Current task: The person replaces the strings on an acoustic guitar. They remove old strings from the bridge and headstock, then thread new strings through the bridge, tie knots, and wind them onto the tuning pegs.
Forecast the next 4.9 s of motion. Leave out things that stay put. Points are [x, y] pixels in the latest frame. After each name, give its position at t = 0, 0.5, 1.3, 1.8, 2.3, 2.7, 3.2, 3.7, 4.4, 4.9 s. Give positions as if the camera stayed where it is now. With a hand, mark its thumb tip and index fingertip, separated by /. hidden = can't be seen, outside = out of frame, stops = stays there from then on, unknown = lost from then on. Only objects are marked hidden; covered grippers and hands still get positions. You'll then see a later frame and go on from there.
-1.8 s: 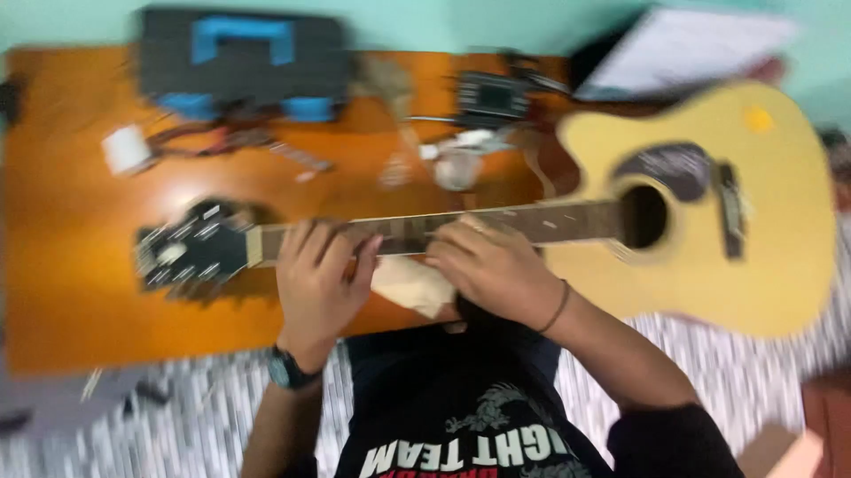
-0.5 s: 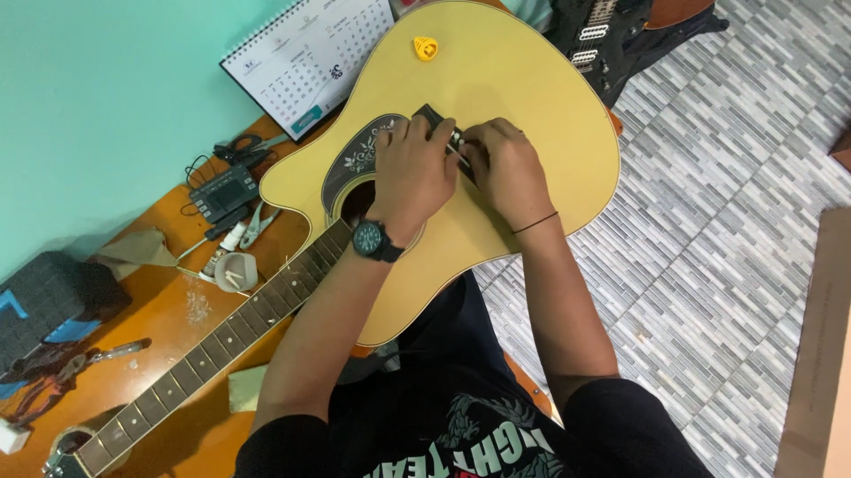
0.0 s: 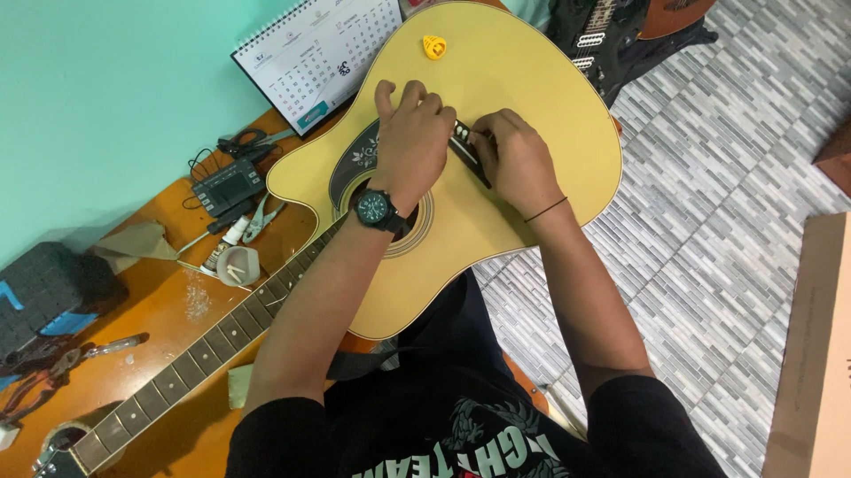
white bridge pin: [469, 138] [482, 141] [476, 143] [476, 144] [476, 146] [478, 143] [297, 160] hidden hidden hidden
thin metal guitar string: [273, 300] [258, 305] [263, 301] [263, 299] [262, 300] [257, 302] [253, 168] [147, 271] [153, 270] [151, 251]
left hand: [422, 134]/[438, 137] [464, 124]/[466, 125] [462, 139]/[457, 144] [447, 142]/[442, 144] [457, 142]/[457, 143] [458, 118]/[455, 122] [232, 177]/[232, 178] [74, 314]/[72, 315] [34, 342]/[79, 327] [116, 288]/[40, 274]
right hand: [484, 137]/[475, 137] [496, 134]/[496, 136] [485, 139]/[486, 140] [487, 141]/[487, 140] [487, 142]/[488, 142] [489, 137]/[489, 142] [300, 156]/[305, 159] [208, 258]/[221, 265] [127, 292]/[49, 256] [136, 246]/[133, 244]

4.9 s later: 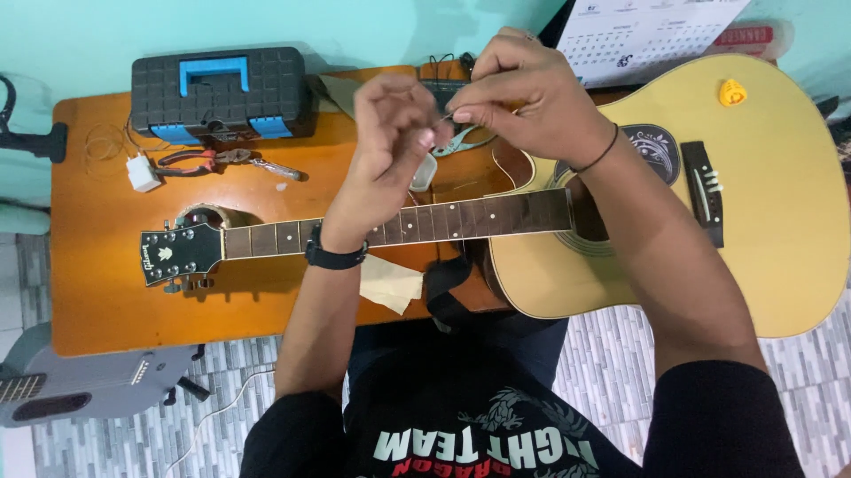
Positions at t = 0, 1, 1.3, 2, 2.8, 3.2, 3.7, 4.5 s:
thin metal guitar string: [444, 118] [388, 108] [400, 118] [292, 117] [368, 137] [335, 125] [394, 143] [299, 86]
left hand: [430, 133]/[411, 84] [378, 120]/[406, 121] [397, 156]/[421, 161] [229, 125]/[260, 131] [346, 159]/[373, 170] [304, 120]/[334, 126] [379, 164]/[393, 185] [258, 83]/[272, 95]
right hand: [455, 109]/[450, 105] [420, 86]/[416, 111] [439, 31]/[437, 36] [369, 130]/[353, 123] [405, 100]/[377, 74] [411, 133]/[386, 125] [439, 93]/[423, 104] [430, 103]/[413, 82]

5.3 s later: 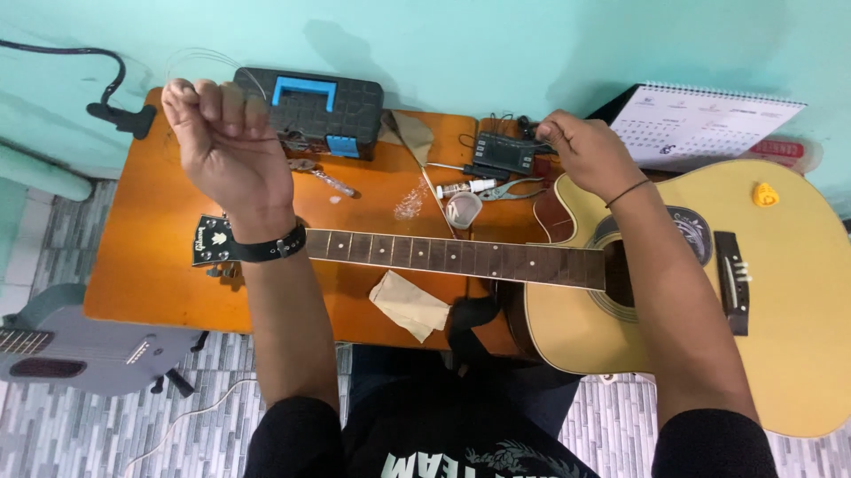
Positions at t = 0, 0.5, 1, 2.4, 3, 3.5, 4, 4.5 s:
thin metal guitar string: [218, 86] [307, 91] [351, 85] [406, 116] [450, 176] [425, 177] [426, 175] [446, 180]
left hand: [176, 103]/[191, 110] [279, 101]/[284, 107] [322, 91]/[325, 99] [384, 109]/[400, 119] [428, 193]/[439, 210] [392, 181]/[404, 196] [394, 184]/[405, 201] [416, 186]/[428, 201]
right hand: [544, 126]/[541, 138] [506, 178]/[536, 99] [437, 153]/[423, 167] [514, 125]/[502, 93] [496, 114]/[492, 122] [460, 174]/[439, 165] [469, 179]/[457, 173] [499, 174]/[494, 159]

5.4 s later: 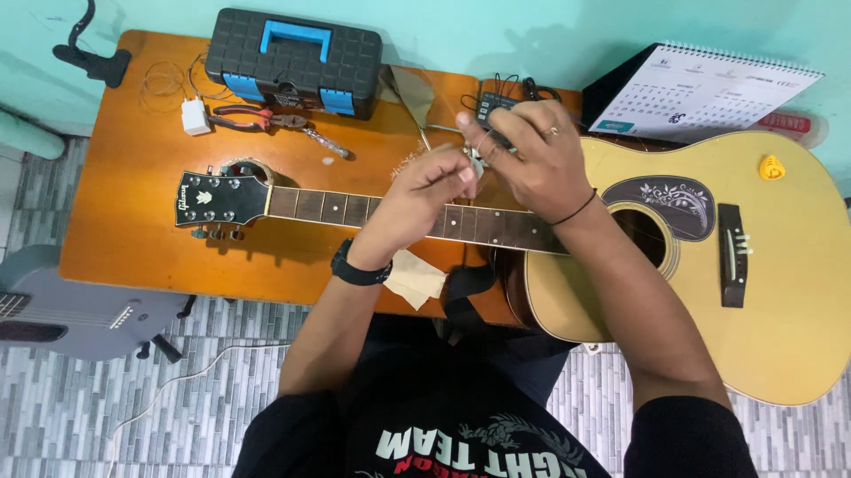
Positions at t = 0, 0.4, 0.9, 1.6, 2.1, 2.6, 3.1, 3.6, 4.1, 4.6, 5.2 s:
thin metal guitar string: [449, 153] [455, 160] [467, 162] [447, 148] [463, 156] [437, 139] [454, 139] [447, 138] [462, 139] [459, 136] [457, 135]
left hand: [474, 174]/[475, 196] [451, 151]/[463, 170] [449, 153]/[460, 169] [421, 136]/[432, 156] [435, 149]/[438, 155] [412, 123]/[413, 115] [442, 145]/[442, 142] [417, 135]/[418, 120] [438, 139]/[434, 120] [438, 133]/[446, 132] [431, 127]/[432, 125]
right hand: [487, 138]/[461, 118] [484, 142]/[472, 137] [458, 155]/[457, 133] [466, 154]/[458, 157] [508, 128]/[495, 138] [460, 156]/[450, 160] [485, 135]/[477, 136] [463, 154]/[469, 148] [468, 158]/[474, 151] [483, 128]/[475, 119] [459, 170]/[458, 137]

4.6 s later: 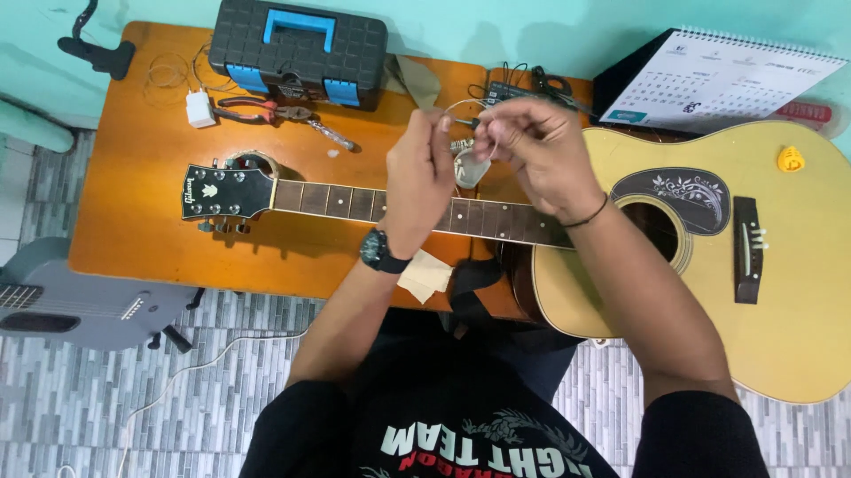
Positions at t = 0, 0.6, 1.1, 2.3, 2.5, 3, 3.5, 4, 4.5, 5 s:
thin metal guitar string: [465, 127] [462, 127] [466, 117] [480, 110] [482, 117] [487, 113] [480, 128] [483, 136] [469, 137] [479, 139]
left hand: [443, 125]/[451, 124] [436, 118]/[437, 117] [435, 117]/[443, 120] [453, 120]/[455, 116] [454, 109]/[462, 109] [456, 119]/[468, 126] [455, 122]/[465, 119] [454, 139]/[465, 125] [469, 141]/[464, 141] [461, 144]/[468, 148]
right hand: [490, 120]/[481, 110] [465, 163]/[464, 129] [483, 132]/[477, 108] [495, 127]/[496, 108] [498, 136]/[490, 128] [501, 144]/[512, 110] [493, 151]/[491, 116] [516, 133]/[494, 123] [496, 156]/[486, 119] [503, 158]/[495, 119]

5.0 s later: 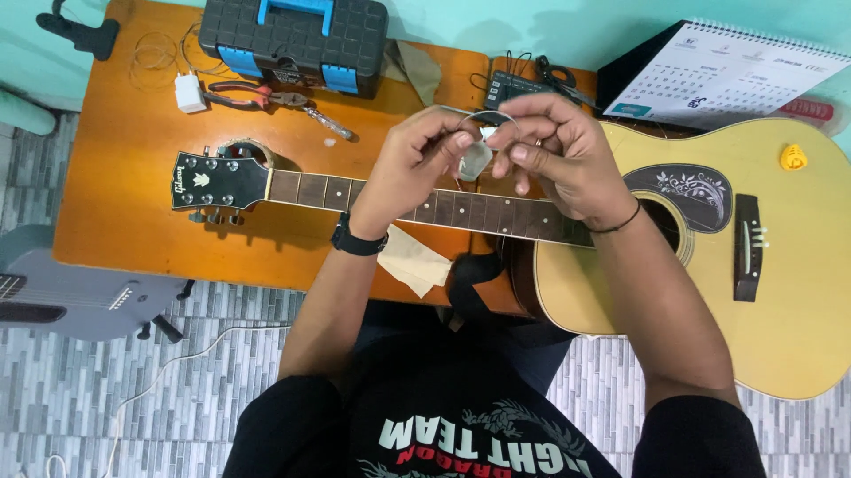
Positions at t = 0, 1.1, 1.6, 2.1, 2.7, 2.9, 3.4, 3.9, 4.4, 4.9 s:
thin metal guitar string: [487, 131] [449, 125] [348, 137] [191, 108] [131, 87] [129, 81] hidden hidden hidden hidden
left hand: [468, 137]/[475, 140] [441, 113]/[444, 107] [325, 126]/[330, 118] [185, 128]/[192, 122] [116, 116]/[130, 112] [116, 110]/[128, 106] [103, 99]/[110, 104] [554, 223]/[553, 225] [810, 244]/[801, 242] [773, 230]/[776, 242]
right hand: [511, 152]/[503, 111] [476, 151]/[466, 147] [389, 132]/[362, 132] [216, 114]/[210, 109] [148, 101]/[148, 76] [131, 106]/[142, 84] [222, 112]/[224, 113] [628, 200]/[626, 192] [814, 286]/[822, 275] [797, 258]/[789, 251]

